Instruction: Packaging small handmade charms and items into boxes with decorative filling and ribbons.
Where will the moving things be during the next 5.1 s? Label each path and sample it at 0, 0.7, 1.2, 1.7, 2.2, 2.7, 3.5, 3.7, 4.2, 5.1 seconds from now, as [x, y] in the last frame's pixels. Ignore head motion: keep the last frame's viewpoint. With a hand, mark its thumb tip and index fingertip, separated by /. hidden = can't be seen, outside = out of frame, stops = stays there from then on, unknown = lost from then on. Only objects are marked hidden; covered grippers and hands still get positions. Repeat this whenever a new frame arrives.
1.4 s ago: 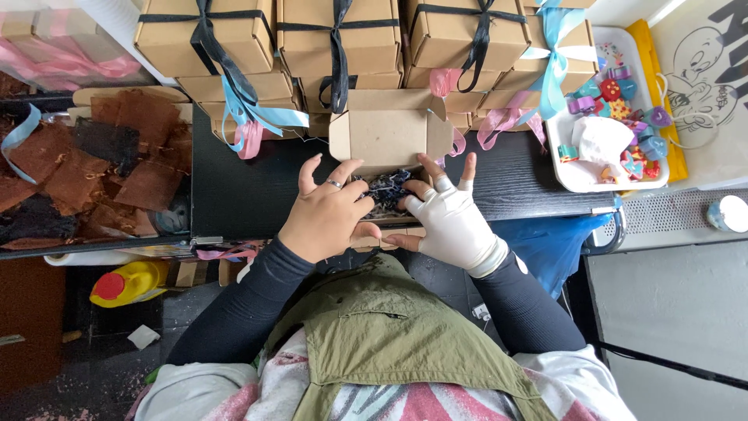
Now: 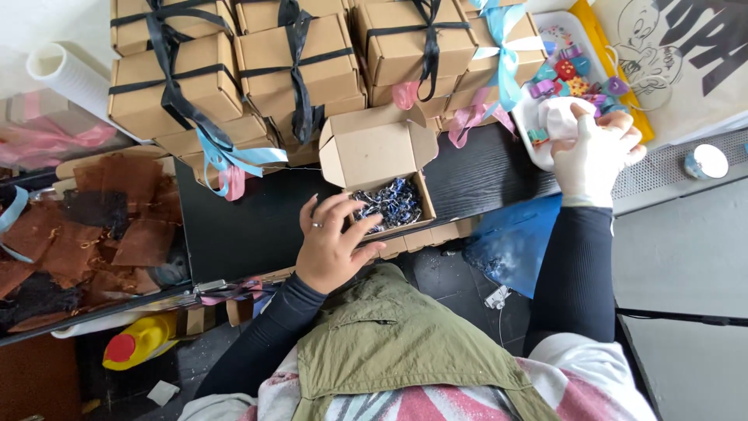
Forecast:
white wiping cloth: [561, 119] [619, 163] [589, 169] [549, 179] [488, 223] [436, 224] [464, 233] [438, 254] [433, 242] [453, 259]
red and teal star charm: [609, 108] [609, 108] [600, 108] [544, 163] [440, 241] [419, 241] [436, 261] [428, 249] [416, 243] [412, 235]
left hand: [384, 245]/[378, 219] [389, 233]/[379, 207] [389, 234]/[379, 205] [413, 237]/[401, 203] [441, 262]/[436, 214] [427, 255]/[418, 204] [423, 269]/[429, 254] [425, 261]/[417, 230] [424, 275]/[418, 220] [414, 256]/[410, 201]
right hand: [567, 149]/[574, 120] [644, 148]/[634, 134] [607, 104]/[614, 99] [568, 152]/[565, 159] [489, 213]/[482, 176] [435, 248]/[443, 222] [476, 234]/[457, 216] [447, 262]/[438, 233] [439, 255]/[435, 238] [451, 258]/[465, 250]

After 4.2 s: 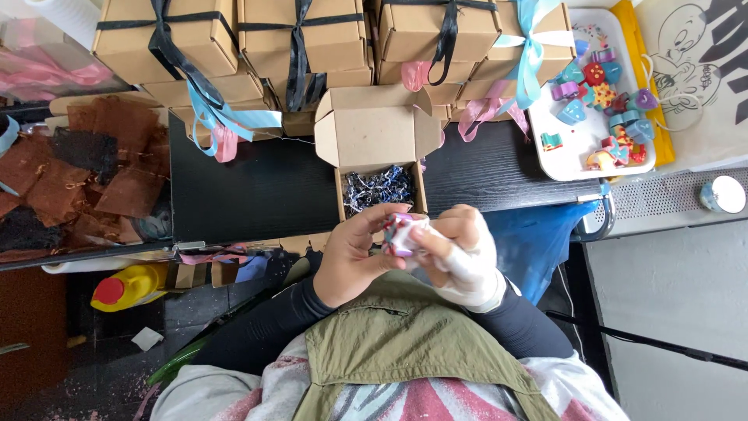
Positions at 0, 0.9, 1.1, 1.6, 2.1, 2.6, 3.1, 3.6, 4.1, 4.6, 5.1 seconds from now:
white wiping cloth: [411, 236] [434, 257] [416, 243] [416, 249] [467, 225] [516, 202] [563, 180] [430, 233] [422, 224] [419, 235] [404, 258]
red and teal star charm: [397, 234] [394, 225] [407, 222] [349, 214] [311, 190] stops
purple heart charm: [645, 99] [645, 99] [645, 99] [645, 99] [645, 99] [611, 120] [575, 141] [404, 234] [398, 237] [388, 240] [365, 235]
left hand: [404, 268]/[405, 210] [395, 247]/[397, 189] [401, 249]/[407, 195] [365, 223]/[347, 185] [322, 203]/[305, 169] [319, 207]/[309, 173] [338, 197]/[306, 154] [404, 250]/[407, 217] [398, 265]/[401, 213] [403, 257]/[395, 202] [385, 253]/[361, 200]
right hand: [422, 248]/[417, 232] [434, 254]/[449, 247] [409, 251]/[408, 240] [424, 253]/[414, 241] [633, 127]/[636, 110] [628, 101]/[644, 97] [555, 150]/[586, 129] [397, 255]/[416, 222] [426, 236]/[425, 199] [403, 242]/[413, 236] [420, 291]/[404, 275]

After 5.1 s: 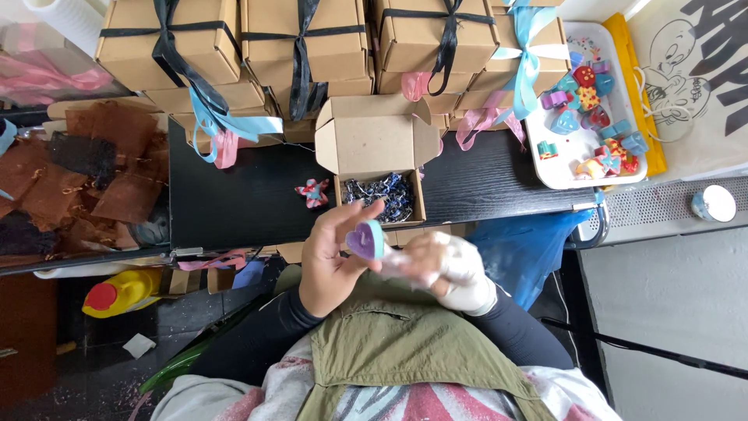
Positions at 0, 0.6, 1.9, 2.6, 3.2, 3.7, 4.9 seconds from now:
white wiping cloth: [403, 264] [416, 294] [586, 155] stops
purple heart charm: [365, 241] [415, 270] [304, 205] stops
left hand: [384, 259]/[362, 206] [416, 318]/[427, 253] [313, 216]/[295, 191] [166, 213]/[137, 189] [92, 194]/[95, 160] [145, 178]/[140, 171] [39, 167]/[69, 159]
right hand: [419, 297]/[403, 281] [431, 279]/[385, 241] [455, 193]/[465, 178] [451, 177]/[456, 175] [445, 173]/[452, 176] stops

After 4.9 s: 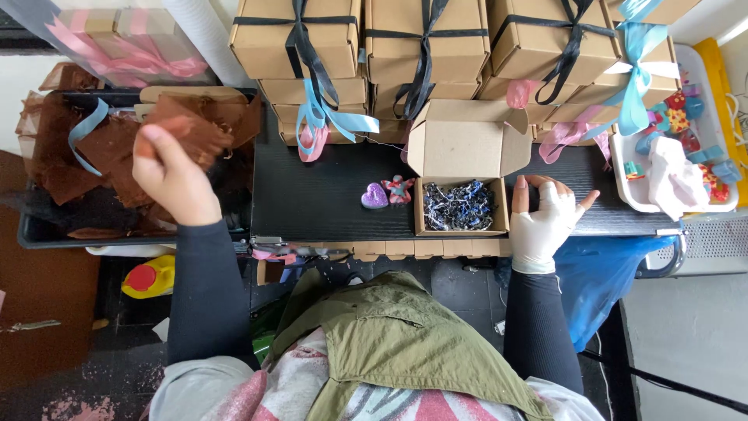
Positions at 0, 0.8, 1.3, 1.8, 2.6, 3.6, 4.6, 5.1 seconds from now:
purple heart charm: [374, 196] [374, 196] [374, 196] [376, 213] [381, 249] [379, 288] [428, 234] [451, 208]
brown organza pouch: [189, 131] [383, 236] [378, 288] [332, 252] [366, 250] [387, 280] [407, 258] [459, 198]
brown organza pouch: [181, 129] [372, 237] [363, 319] [355, 275] [344, 214] hidden hidden hidden
left hand: [153, 127]/[174, 124] [348, 253]/[366, 184] [376, 283]/[397, 250] [358, 266]/[349, 244] [387, 268]/[375, 234] [378, 246]/[394, 264] [371, 226]/[388, 233] [378, 220]/[376, 215]
right hand: [520, 179]/[525, 183] [393, 254]/[411, 241] [397, 309]/[391, 294] [393, 214]/[360, 188] [371, 288]/[381, 232] [401, 290]/[416, 276] [391, 277]/[394, 254] [466, 201]/[449, 184]

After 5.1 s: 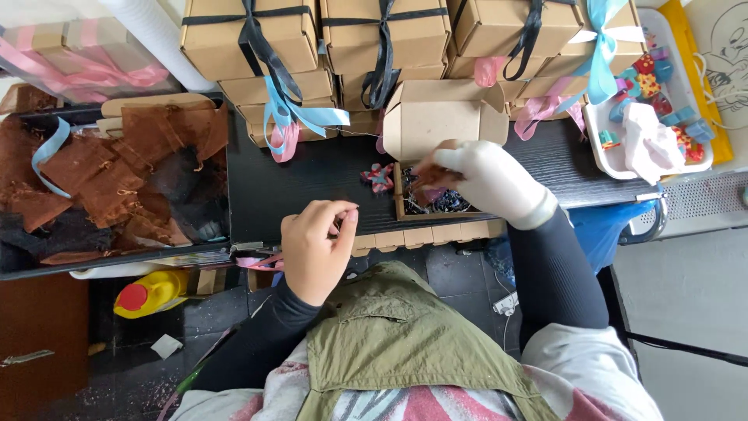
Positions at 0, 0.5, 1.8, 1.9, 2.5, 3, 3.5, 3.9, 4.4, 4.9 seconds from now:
red and teal star charm: [378, 178] [378, 176] [437, 289] [438, 275] [471, 283] [460, 286] [457, 288] [483, 305] [486, 303] [481, 317]
brown organza pouch: hidden hidden [404, 245] [408, 245] [429, 245] [435, 245] [429, 256] [428, 312] [429, 311] [438, 297]
left hand: [353, 212]/[351, 208] [387, 198]/[364, 158] [383, 272]/[376, 207] [403, 275]/[398, 212] [430, 246]/[432, 237] [431, 246]/[429, 222] [440, 262]/[428, 230] [355, 247]/[438, 256] [427, 279]/[417, 287] [443, 349]/[463, 301]
right hand: [440, 184]/[421, 169] [431, 190]/[435, 152] [449, 323]/[444, 271] [448, 307]/[446, 259] [490, 317]/[479, 269] [465, 320]/[468, 270] [467, 325]/[467, 276] [513, 336]/[483, 286] [523, 329]/[482, 282] [509, 358]/[489, 306]

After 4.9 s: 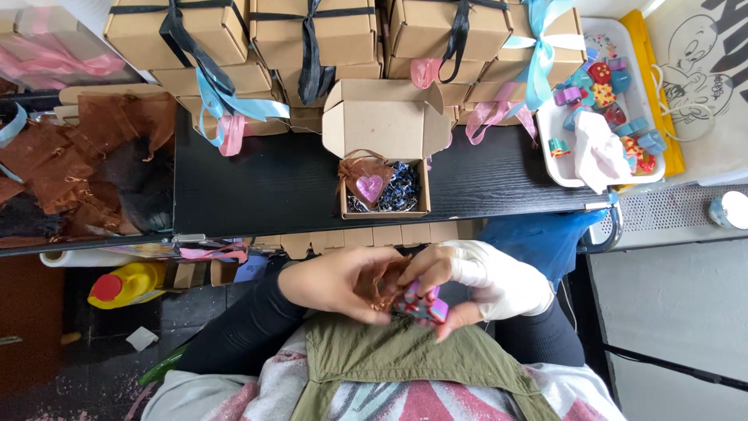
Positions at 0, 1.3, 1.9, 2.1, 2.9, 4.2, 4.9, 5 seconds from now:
red and teal star charm: [420, 304] [398, 262] [395, 248] [398, 263] [370, 269] [390, 193] hidden hidden
brown organza pouch: [381, 284] [383, 261] [390, 259] [394, 270] [377, 262] [391, 189] [406, 191] [408, 191]
left hand: [382, 336]/[412, 291] [399, 289]/[409, 245] [403, 295]/[412, 242] [393, 301]/[422, 244] [369, 215]/[376, 227] [363, 212]/[354, 209] [401, 203]/[406, 185] [401, 199]/[406, 184]
right hand: [445, 345]/[426, 292] [402, 300]/[393, 239] [407, 280]/[422, 263] [410, 287]/[428, 272] [419, 322]/[431, 307] [402, 193]/[411, 185] [401, 235]/[404, 220] [396, 242]/[398, 220]

